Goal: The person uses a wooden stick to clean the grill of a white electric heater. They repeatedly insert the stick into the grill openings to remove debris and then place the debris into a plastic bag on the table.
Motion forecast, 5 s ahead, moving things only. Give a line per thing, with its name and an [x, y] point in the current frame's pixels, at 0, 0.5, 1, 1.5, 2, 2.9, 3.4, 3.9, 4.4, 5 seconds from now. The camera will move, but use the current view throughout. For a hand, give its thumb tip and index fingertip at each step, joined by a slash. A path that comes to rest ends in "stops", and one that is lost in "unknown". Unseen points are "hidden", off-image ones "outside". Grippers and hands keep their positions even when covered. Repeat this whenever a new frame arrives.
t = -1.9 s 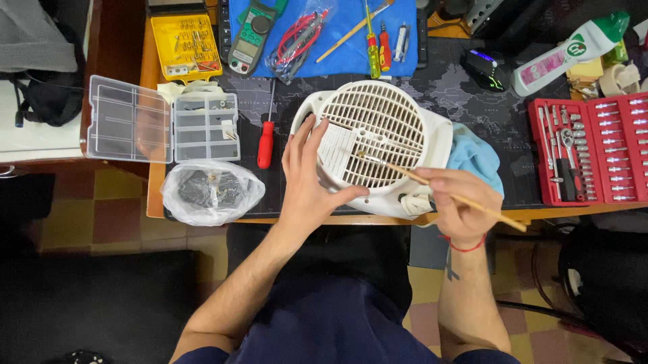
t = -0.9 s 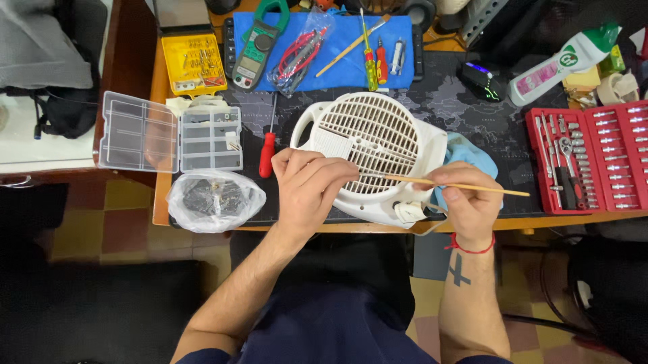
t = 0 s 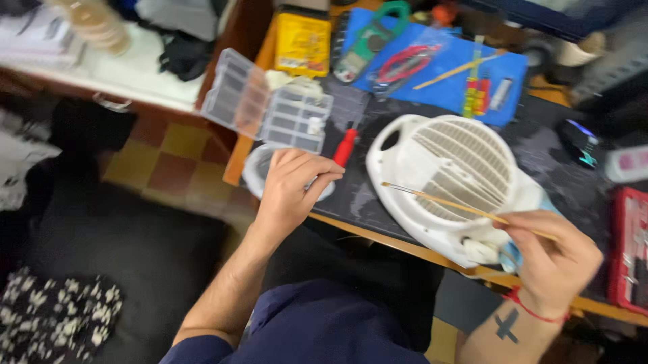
thin wooden paintbrush: [470, 210] [488, 212] [512, 205] [541, 214] [562, 212] [529, 191] [516, 191] [485, 209] [496, 249] [509, 252]
left hand: [337, 172]/[340, 173] [279, 174]/[286, 174] [285, 166]/[293, 164] [393, 191]/[392, 163] [445, 229]/[440, 146] [450, 237]/[443, 157] stops
right hand: [509, 219]/[507, 218] [525, 224]/[526, 222] [557, 226]/[547, 220] [599, 228]/[589, 227] [620, 218]/[601, 210] [560, 184]/[538, 183] [543, 187]/[516, 183] [496, 210]/[481, 209] [507, 280]/[503, 271] [534, 281]/[512, 267]

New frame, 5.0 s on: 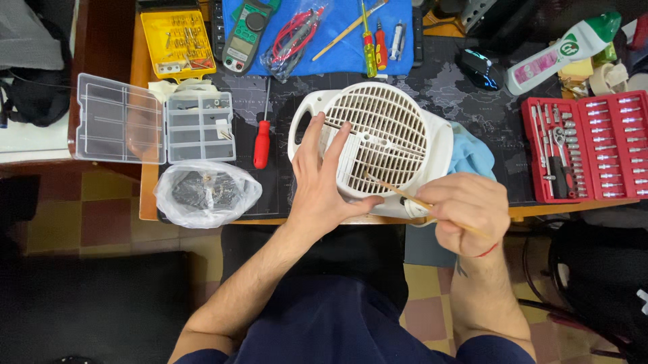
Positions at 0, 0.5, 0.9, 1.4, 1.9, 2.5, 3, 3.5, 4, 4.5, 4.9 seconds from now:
thin wooden paintbrush: [425, 205] [398, 218] [421, 188] [445, 137] [440, 142] [406, 151] [347, 163] [333, 183] [449, 148] [462, 149] [476, 153]
left hand: [383, 202]/[346, 128] [379, 202]/[345, 129] [379, 199]/[340, 123] [371, 176]/[349, 123] [368, 171]/[370, 147] [317, 168]/[320, 166] [223, 183]/[224, 181] [186, 187]/[194, 184] [277, 180]/[270, 151] [324, 116]/[317, 92] [316, 123]/[301, 107]
right hand: [448, 229]/[435, 216] [400, 239]/[404, 226] [451, 205]/[438, 204] [502, 127]/[483, 131] [498, 127]/[477, 135] [442, 143]/[430, 142] [345, 162]/[338, 161] [322, 181]/[320, 175] [438, 141]/[434, 136] [465, 145]/[452, 146] [476, 151]/[464, 150]

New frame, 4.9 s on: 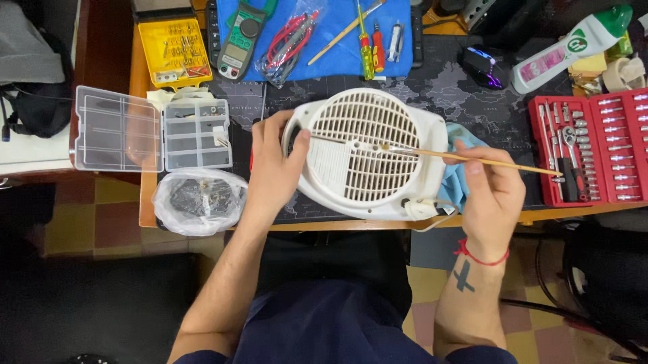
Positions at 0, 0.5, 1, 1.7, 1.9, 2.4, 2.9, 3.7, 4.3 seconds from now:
thin wooden paintbrush: [472, 160] [459, 154] [445, 155] [444, 192] [433, 191] [407, 195] [397, 226] [429, 212] [400, 235]
left hand: [307, 131]/[293, 114] [341, 188]/[305, 119] [372, 222]/[314, 137] [380, 222]/[329, 134] [380, 223]/[328, 135] [378, 224]/[329, 136] [380, 224]/[332, 136] [376, 220]/[332, 125] [379, 222]/[337, 130]
right hand: [472, 157]/[460, 156] [461, 151]/[449, 149] [439, 154]/[429, 148] [422, 192]/[412, 184] [407, 193]/[399, 183] [386, 197]/[381, 187] [380, 216]/[376, 205] [412, 212]/[406, 202] [377, 232]/[382, 221]

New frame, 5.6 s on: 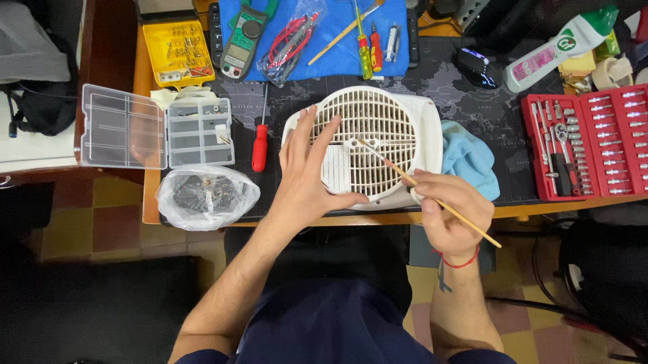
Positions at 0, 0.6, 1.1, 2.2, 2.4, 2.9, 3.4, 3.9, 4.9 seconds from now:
thin wooden paintbrush: [427, 193] [413, 196] [378, 209] [332, 192] [357, 183] [453, 179] [458, 182] [450, 178] [416, 161]
left hand: [372, 207]/[336, 118] [340, 185]/[323, 136] [305, 174]/[301, 163] [189, 189]/[188, 188] [180, 189]/[189, 179] [293, 176]/[287, 151] [363, 193]/[332, 119] [377, 200]/[343, 133] [377, 203]/[342, 135]
right hand: [423, 198]/[414, 190] [414, 199]/[409, 194] [371, 212]/[366, 208] [326, 192]/[326, 185] [350, 184]/[351, 175] [446, 177]/[441, 167] [452, 178]/[440, 172] [431, 174]/[420, 171] [390, 155]/[391, 162]

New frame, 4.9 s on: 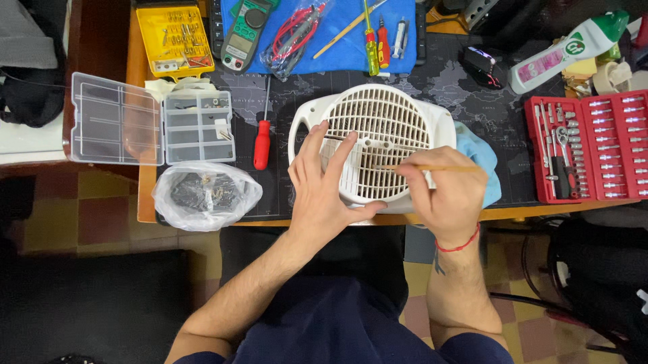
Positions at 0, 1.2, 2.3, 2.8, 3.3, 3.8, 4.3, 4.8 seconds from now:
thin wooden paintbrush: [430, 168] [427, 217] [447, 192] [427, 205] [377, 215] [336, 208] [345, 202] [362, 199]
left hand: [385, 207]/[353, 137] [383, 206]/[354, 136] [360, 170]/[346, 125] [340, 171]/[343, 159] [265, 179]/[267, 176] [198, 194]/[186, 200] [199, 195]/[185, 195] [189, 190]/[187, 197]
right hand: [404, 161]/[404, 167] [402, 216]/[410, 201] [441, 191]/[434, 187] [423, 206]/[413, 203] [367, 217]/[362, 210] [328, 205]/[324, 202] [336, 200]/[332, 195] [355, 197]/[351, 190]

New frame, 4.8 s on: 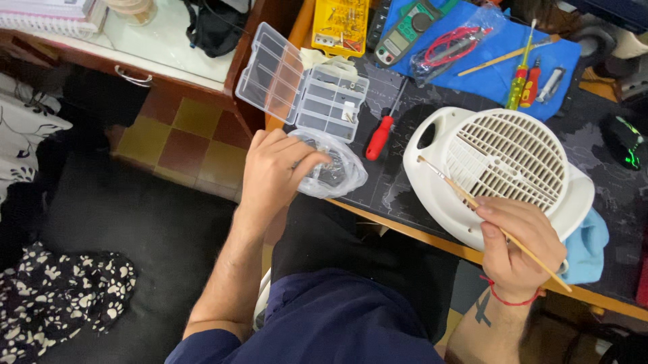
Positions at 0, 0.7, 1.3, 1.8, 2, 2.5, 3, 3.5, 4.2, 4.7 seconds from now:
thin wooden paintbrush: [493, 223] [617, 252] [626, 251] [588, 240] [562, 245] [560, 250] [569, 269] [545, 266] [547, 270] [529, 263]
left hand: [328, 154]/[320, 160] [472, 201]/[482, 132] [494, 244]/[491, 146] [505, 248]/[487, 151] [504, 246]/[485, 151] [506, 245]/[487, 151] [499, 246]/[485, 152] [503, 240]/[486, 153] [500, 241]/[485, 153] [503, 234]/[489, 153]
right hand: [489, 218]/[480, 210] [612, 247]/[597, 232] [613, 237]/[591, 231] [565, 222]/[554, 219] [541, 227]/[538, 223] [538, 240]/[542, 230] [542, 254]/[546, 239] [522, 250]/[531, 243] [525, 254]/[532, 244] [510, 244]/[520, 238]

